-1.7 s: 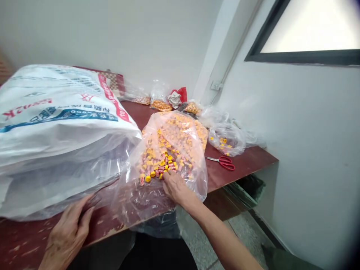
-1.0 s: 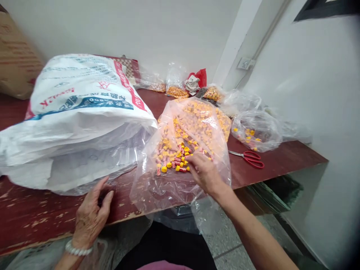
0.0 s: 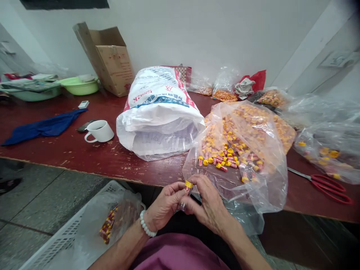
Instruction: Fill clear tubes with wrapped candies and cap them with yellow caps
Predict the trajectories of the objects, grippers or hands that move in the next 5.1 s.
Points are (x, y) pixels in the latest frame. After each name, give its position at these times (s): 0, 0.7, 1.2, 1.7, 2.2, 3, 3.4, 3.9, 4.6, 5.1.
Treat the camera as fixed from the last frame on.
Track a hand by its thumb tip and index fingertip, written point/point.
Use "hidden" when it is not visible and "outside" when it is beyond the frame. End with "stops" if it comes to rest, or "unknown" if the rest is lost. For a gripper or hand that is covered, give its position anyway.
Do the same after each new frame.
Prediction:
wrapped candy with yellow cap: (188, 186) (162, 143) (160, 147) (154, 160) (170, 183) (162, 140) (169, 141) (163, 122) (173, 132) (167, 160)
wrapped candy with yellow cap: hidden hidden hidden (216, 160) (182, 181) (166, 138) (167, 131) (167, 122) (171, 139) (176, 158)
wrapped candy with yellow cap: hidden hidden hidden hidden hidden hidden hidden hidden (211, 175) (192, 156)
clear plastic tube: (184, 200) hidden hidden hidden (169, 197) hidden hidden hidden hidden hidden
clear plastic tube: hidden hidden hidden (167, 160) (178, 195) hidden hidden hidden hidden hidden
left hand: (188, 191)/(189, 190) (163, 147)/(167, 145) (164, 150)/(166, 146) (166, 163)/(163, 161) (182, 188)/(185, 187) (163, 142)/(167, 139) (166, 139)/(171, 141) (164, 128)/(169, 127) (171, 133)/(175, 133) (183, 166)/(183, 161)
right hand: (185, 196)/(187, 186) (224, 165)/(222, 161) (223, 169)/(218, 159) (219, 158)/(217, 156) (175, 203)/(180, 178) (223, 169)/(216, 165) (223, 170)/(215, 165) (216, 169)/(209, 165) (210, 174)/(212, 171) (193, 157)/(197, 157)

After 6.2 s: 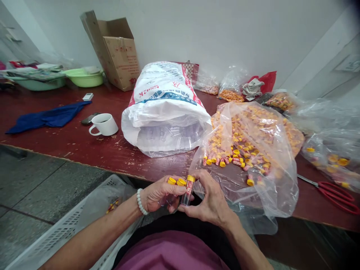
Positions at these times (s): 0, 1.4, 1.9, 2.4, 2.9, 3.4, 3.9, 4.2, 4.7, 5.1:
wrapped candy with yellow cap: hidden hidden hidden hidden (225, 169) (223, 172) (224, 172) (216, 165) (191, 175) (178, 164)
clear plastic tube: hidden hidden hidden hidden hidden hidden hidden (170, 149) (187, 188) (177, 175)
left hand: (187, 190)/(191, 191) (120, 175)/(123, 170) (163, 130)/(166, 130) (161, 138)/(165, 136) (164, 139)/(168, 136) (171, 139)/(176, 139) (174, 144)/(174, 141) (175, 152)/(176, 148) (193, 185)/(193, 181) (184, 171)/(183, 169)
right hand: (183, 203)/(189, 182) (215, 172)/(216, 164) (219, 167)/(217, 163) (216, 167)/(217, 165) (223, 169)/(225, 166) (223, 170)/(224, 170) (223, 171)/(226, 170) (217, 166)/(221, 162) (183, 194)/(190, 174) (205, 173)/(208, 164)

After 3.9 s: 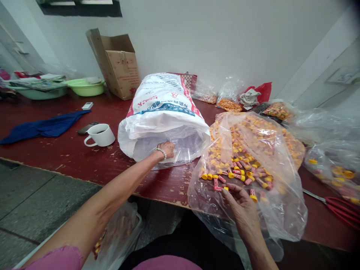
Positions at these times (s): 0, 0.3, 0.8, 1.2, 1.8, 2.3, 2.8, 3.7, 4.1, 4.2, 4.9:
wrapped candy with yellow cap: (224, 189) (215, 182) (188, 195) (175, 181) (171, 147) (173, 155) (178, 186) (165, 201) (104, 216) (86, 225) hidden
wrapped candy with yellow cap: hidden hidden hidden hidden (218, 178) (222, 175) (190, 184) (173, 204) (114, 213) (96, 223) hidden
clear plastic tube: hidden (166, 163) (184, 210) (173, 194) hidden hidden hidden (160, 219) (100, 234) (82, 241) hidden
clear plastic tube: hidden hidden hidden hidden hidden hidden (183, 197) (168, 218) (111, 229) (92, 238) hidden
left hand: (172, 155)/(172, 152) (172, 166)/(173, 161) (190, 207)/(191, 202) (181, 190)/(180, 186) (168, 151)/(172, 150) (178, 162)/(176, 160) (186, 197)/(187, 191) (170, 209)/(176, 205) (116, 221)/(115, 210) (99, 225)/(97, 218) (151, 148)/(155, 150)
right hand: (223, 189)/(226, 186) (216, 184)/(220, 178) (179, 217)/(187, 193) (204, 191)/(207, 181) (217, 179)/(217, 179) (220, 175)/(222, 175) (179, 210)/(192, 181) (162, 227)/(170, 195) (185, 208)/(192, 181) (207, 192)/(213, 177) (219, 181)/(218, 179)

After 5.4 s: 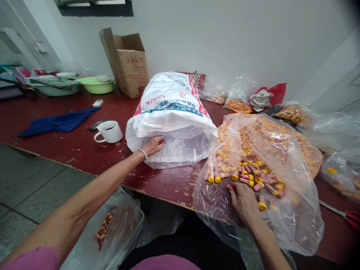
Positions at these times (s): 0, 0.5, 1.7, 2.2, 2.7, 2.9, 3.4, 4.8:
pink wrapped candy: hidden hidden (213, 187) outside hidden hidden hidden hidden
clear plastic tube: hidden hidden (179, 192) (175, 176) (171, 173) (170, 172) (192, 200) (199, 207)
left hand: (161, 144)/(165, 143) (169, 143)/(164, 148) (187, 180)/(187, 172) (178, 170)/(173, 165) unknown
right hand: (231, 187)/(230, 188) (232, 188)/(227, 183) (219, 187)/(215, 175) outside (256, 200)/(254, 194) (261, 203)/(263, 201) (254, 199)/(253, 191) (244, 182)/(244, 180)

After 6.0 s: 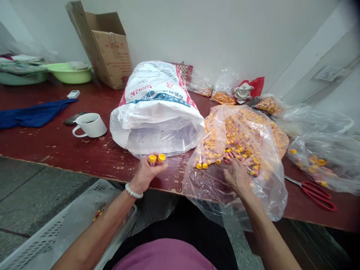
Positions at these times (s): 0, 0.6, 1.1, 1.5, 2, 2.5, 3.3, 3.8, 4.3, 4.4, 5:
wrapped candy with yellow cap: (152, 160) (175, 140) (175, 146) (162, 158) (159, 181) (155, 189) (142, 206) (132, 214) hidden hidden hidden
wrapped candy with yellow cap: (161, 158) (179, 141) (178, 147) (170, 159) (169, 181) (164, 185) (150, 204) (139, 215) hidden hidden hidden
wrapped candy with yellow cap: hidden (225, 163) (223, 167) (194, 161) (179, 183) (173, 188) (155, 205) hidden hidden hidden hidden
clear plastic tube: hidden hidden hidden hidden (159, 192) (156, 204) (142, 223) (133, 236) hidden hidden hidden
clear plastic tube: hidden hidden hidden hidden (167, 192) (164, 202) (150, 221) (140, 234) hidden hidden hidden
clear plastic tube: hidden hidden hidden (179, 161) (175, 194) (174, 204) (155, 223) (148, 230) hidden hidden hidden
left hand: (169, 164)/(165, 159) (178, 144)/(177, 142) (172, 147)/(178, 148) (173, 165)/(172, 161) (175, 192)/(177, 189) (172, 197)/(173, 190) (158, 216)/(160, 205) (148, 222)/(151, 213) unknown
right hand: (226, 169)/(224, 161) (228, 168)/(224, 162) (225, 166)/(222, 164) (196, 164)/(197, 160) (183, 182)/(180, 178) (161, 230)/(170, 178) (151, 224)/(149, 204) (139, 241)/(137, 215) (172, 204)/(169, 184) (182, 200)/(180, 182) (218, 170)/(217, 162)

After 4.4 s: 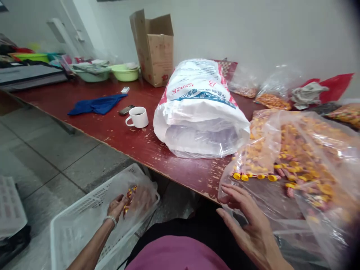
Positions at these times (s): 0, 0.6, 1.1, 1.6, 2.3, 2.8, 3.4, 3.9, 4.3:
wrapped candy with yellow cap: hidden hidden hidden (272, 186) (221, 197) (217, 167) (215, 147) (218, 187) (219, 190)
wrapped candy with yellow cap: hidden hidden hidden hidden hidden hidden (254, 181) (238, 190) (230, 194)
clear plastic tube: hidden hidden (206, 160) (206, 182) (216, 209) hidden hidden hidden hidden
left hand: (129, 197)/(127, 196) (221, 149)/(226, 150) (210, 162)/(209, 157) (216, 184)/(209, 180) (220, 184)/(227, 199) (211, 155)/(209, 158) (219, 152)/(215, 152) (234, 200)/(231, 196) (233, 203)/(236, 207)
right hand: (224, 209)/(225, 189) (263, 186)/(260, 176) (249, 180)/(249, 177) (272, 188)/(270, 182) (223, 223)/(237, 185) (257, 188)/(254, 180) (255, 184)/(250, 178) (234, 197)/(235, 178) (211, 215)/(224, 182)

